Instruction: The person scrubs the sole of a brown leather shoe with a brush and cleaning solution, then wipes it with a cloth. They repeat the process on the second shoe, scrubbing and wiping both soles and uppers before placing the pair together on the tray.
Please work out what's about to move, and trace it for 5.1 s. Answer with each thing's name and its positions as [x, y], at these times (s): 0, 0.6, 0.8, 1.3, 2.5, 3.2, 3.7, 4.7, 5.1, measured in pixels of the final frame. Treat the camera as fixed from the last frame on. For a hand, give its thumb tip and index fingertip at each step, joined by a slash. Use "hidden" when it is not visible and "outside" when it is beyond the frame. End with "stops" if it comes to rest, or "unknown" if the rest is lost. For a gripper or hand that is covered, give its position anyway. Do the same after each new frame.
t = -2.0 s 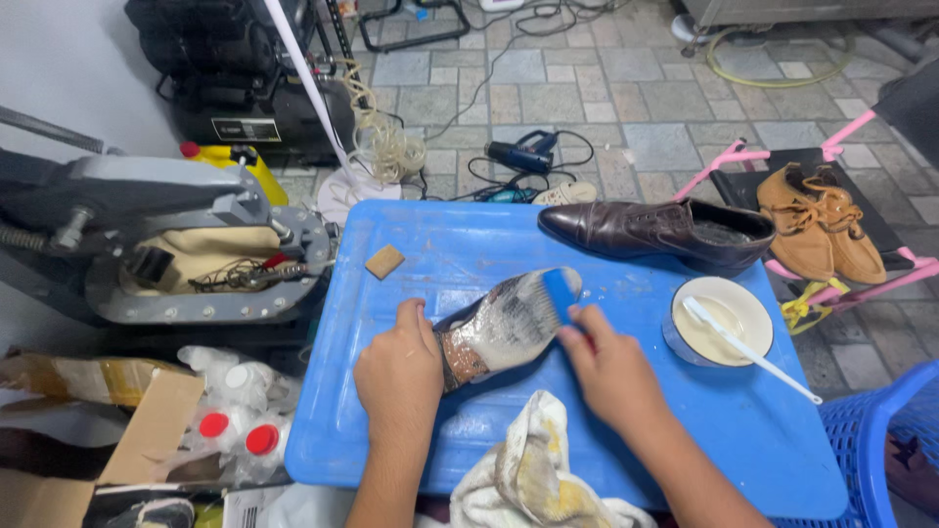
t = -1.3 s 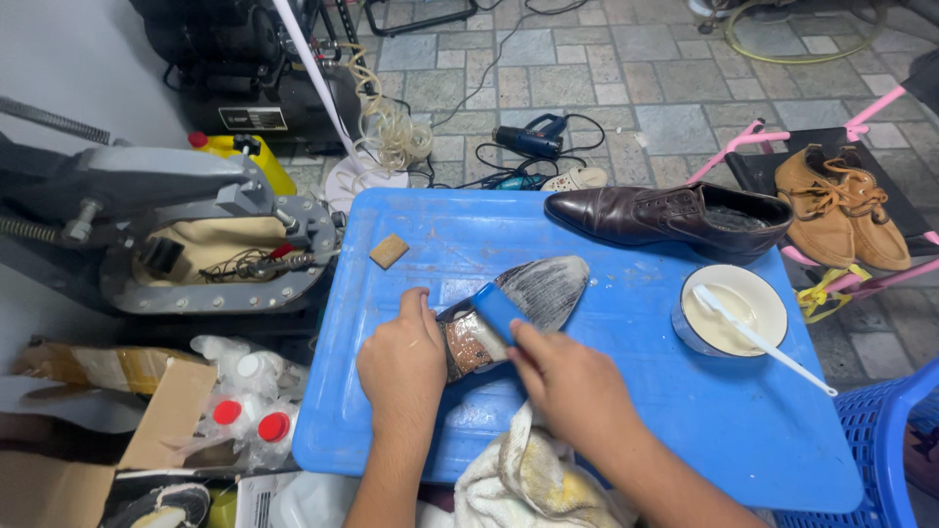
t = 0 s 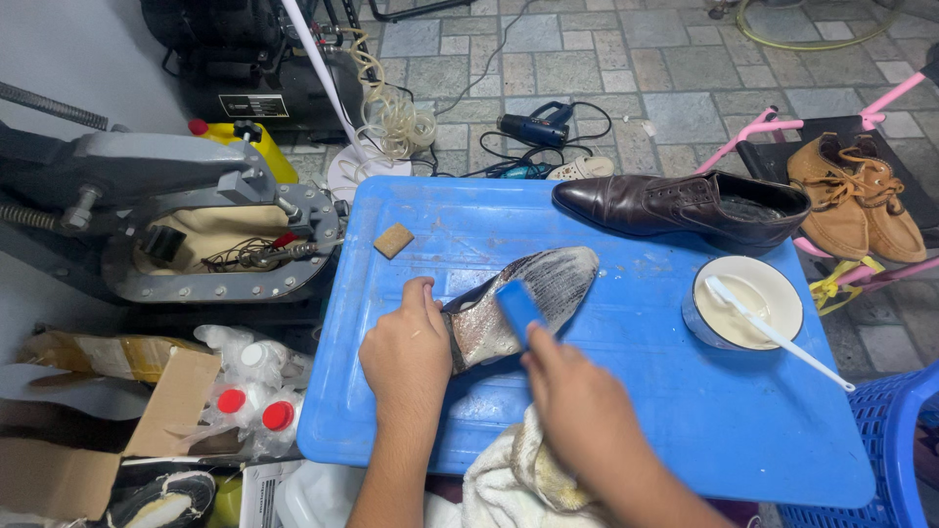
dark brown leather shoe: [496, 314] [497, 319] [494, 314] [508, 326] [508, 332] [501, 337] [506, 336] [505, 331] [503, 328]
blue and red scrub brush: [527, 321] [571, 315] [536, 350] [729, 287] [776, 308] [602, 338] [625, 320] [563, 366] [555, 332]
left hand: [433, 295]/[427, 287] [431, 298]/[426, 289] [427, 297]/[426, 288] [432, 297]/[435, 294] [434, 302]/[436, 300] [427, 308]/[430, 306] [435, 303]/[438, 303] [435, 299]/[437, 297] [433, 298]/[435, 295]
right hand: [530, 365]/[535, 333] [571, 344]/[577, 323] [542, 381]/[541, 352] [734, 324]/[738, 293] [774, 340]/[782, 309] [608, 373]/[604, 325] [623, 341]/[629, 312] [563, 397]/[567, 354] [557, 362]/[559, 320]

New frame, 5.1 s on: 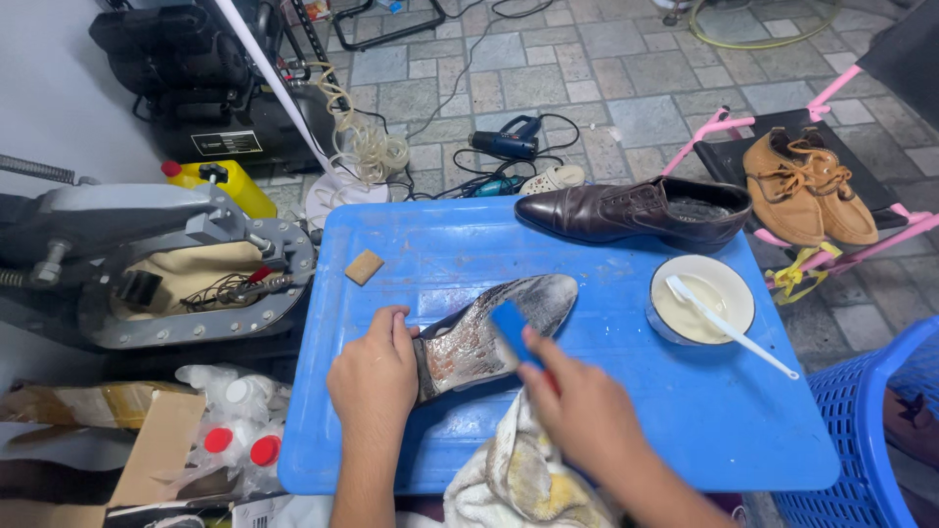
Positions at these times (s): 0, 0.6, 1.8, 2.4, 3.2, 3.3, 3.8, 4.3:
blue and red scrub brush: [522, 342] [496, 326] [470, 355] [520, 324] [492, 340] [530, 318] [560, 328] [590, 317]
right hand: [525, 371]/[526, 330] [500, 355]/[501, 317] [486, 393]/[476, 348] [523, 358]/[526, 317] [495, 371]/[500, 332] [528, 343]/[532, 309] [562, 356]/[563, 323] [589, 340]/[592, 310]

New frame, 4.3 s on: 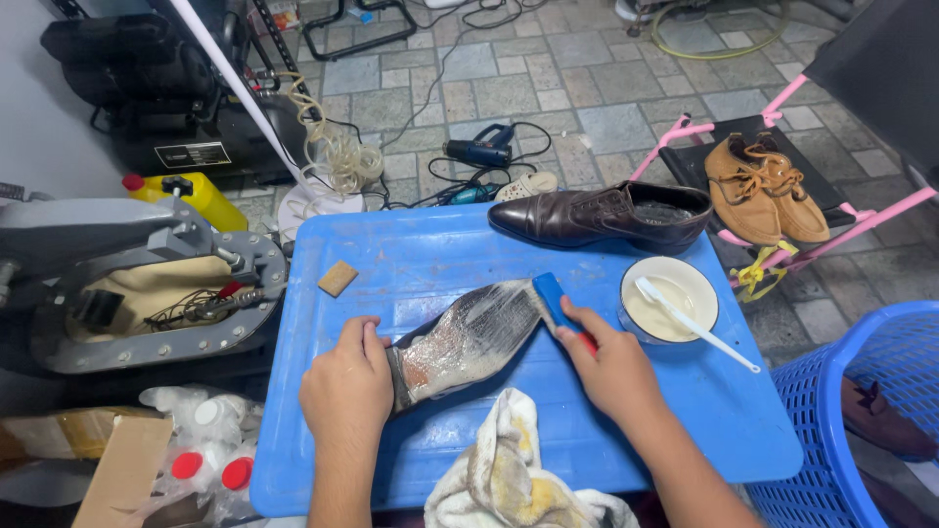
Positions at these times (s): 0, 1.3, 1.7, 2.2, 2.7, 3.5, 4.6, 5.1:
blue and red scrub brush: [562, 312] [537, 309] [533, 317] [527, 300] [416, 367] [416, 398] [549, 291] [601, 308]
right hand: [562, 335]/[563, 305] [540, 330]/[544, 303] [536, 347]/[538, 318] [530, 324]/[534, 296] [452, 406]/[445, 357] [480, 410]/[472, 368] [542, 306]/[548, 277] [589, 354]/[583, 312]

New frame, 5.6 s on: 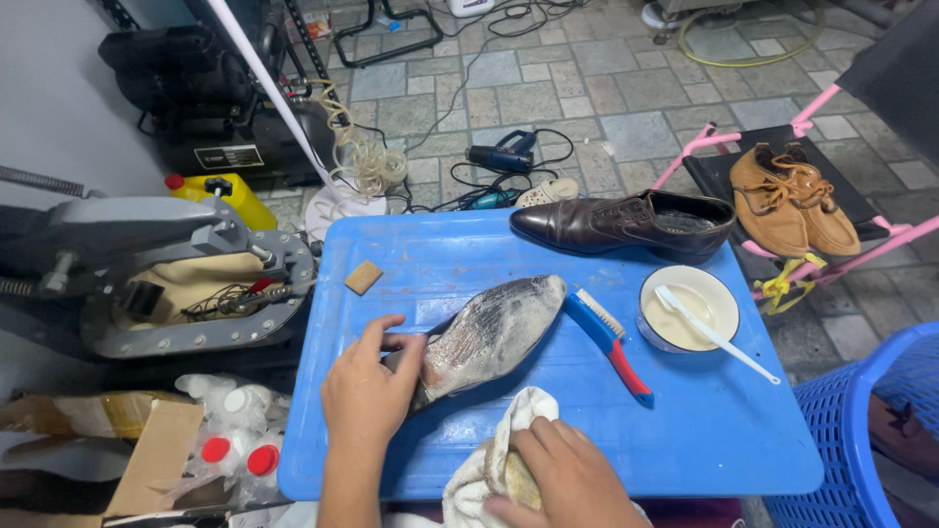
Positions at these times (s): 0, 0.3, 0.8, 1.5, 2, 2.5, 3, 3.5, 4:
dark brown leather shoe: [469, 348] [452, 346] [441, 374] [422, 368] [430, 363] [418, 353] [433, 325] [423, 346] [437, 328]
stained white cloth: [509, 463] [561, 447] [597, 416] [532, 414] [577, 384] [515, 398] [474, 413] [484, 435] [485, 415]
left hand: [416, 340]/[399, 324] [402, 358]/[374, 325] [374, 378]/[365, 341] [366, 369]/[347, 339] [351, 351]/[350, 343] [350, 351]/[344, 338] [353, 350]/[345, 329] [351, 345]/[349, 334] [352, 333]/[352, 329]
right hand: [494, 505]/[511, 446] [614, 381]/[582, 373] [653, 362]/[631, 332] [528, 326]/[509, 287] [509, 321]/[497, 280] [507, 311]/[492, 271] [412, 406]/[397, 348] [460, 437]/[430, 426] [410, 401]/[392, 382]

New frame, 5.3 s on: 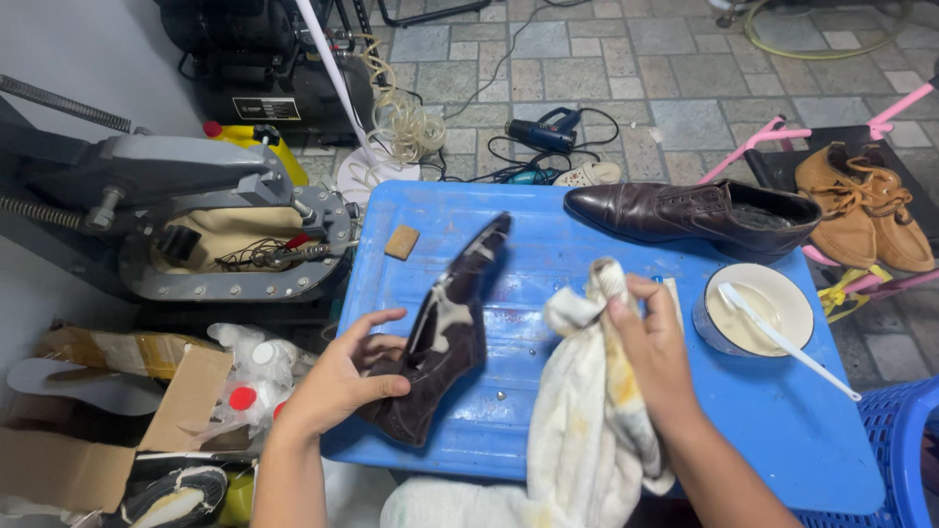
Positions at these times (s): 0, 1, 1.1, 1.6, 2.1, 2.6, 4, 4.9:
dark brown leather shoe: [443, 331] [485, 313] [486, 312] [488, 316] [494, 342] [480, 338] [485, 320] [487, 313]
stained white cloth: [590, 403] [550, 441] [550, 441] [535, 436] [572, 429] [571, 398] [559, 388] [563, 390]
left hand: [409, 392]/[405, 315] [471, 427]/[430, 274] [470, 428]/[428, 274] [437, 392]/[403, 270] [493, 445]/[466, 317] [482, 427]/[425, 327] [450, 349]/[418, 298] [439, 335]/[416, 292]
right hand: [618, 308]/[615, 296] [482, 405]/[466, 379] [487, 407]/[469, 379] [460, 415]/[448, 384] [527, 344]/[528, 309] [492, 356]/[486, 327] [476, 396]/[470, 367] [476, 377]/[472, 356]

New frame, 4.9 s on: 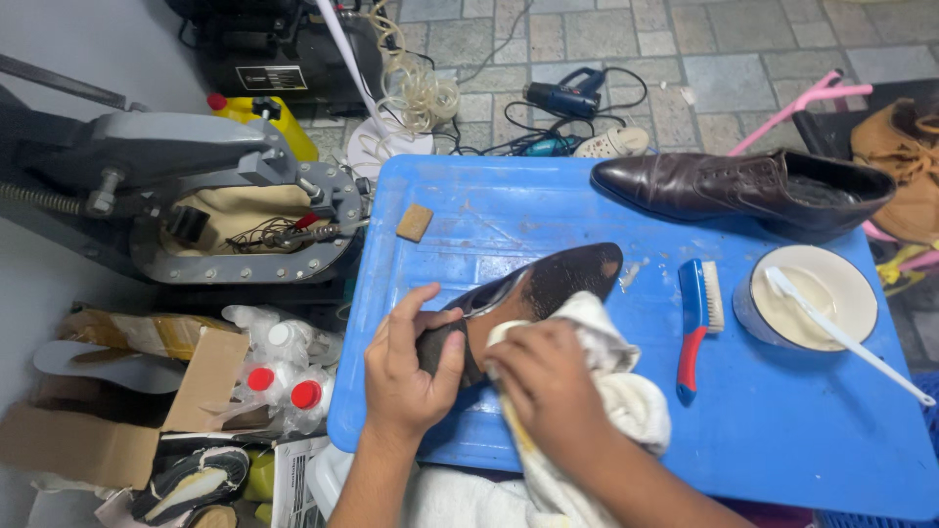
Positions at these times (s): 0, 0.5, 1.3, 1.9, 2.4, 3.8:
dark brown leather shoe: [508, 309] [505, 338] [498, 353] [479, 326] [523, 317] [519, 378]
stained white cloth: [590, 393] [595, 411] [587, 370] [597, 407] [592, 407] [599, 415]
left hand: [456, 333]/[430, 287] [454, 371]/[437, 338] [474, 362]/[456, 333] [435, 371]/[370, 294] [478, 362]/[409, 312] [504, 484]/[415, 441]
right hand: [495, 375]/[491, 354] [558, 342]/[575, 286] [550, 339]/[549, 285] [628, 330]/[625, 294] [524, 369]/[533, 352] [639, 275]/[649, 269]

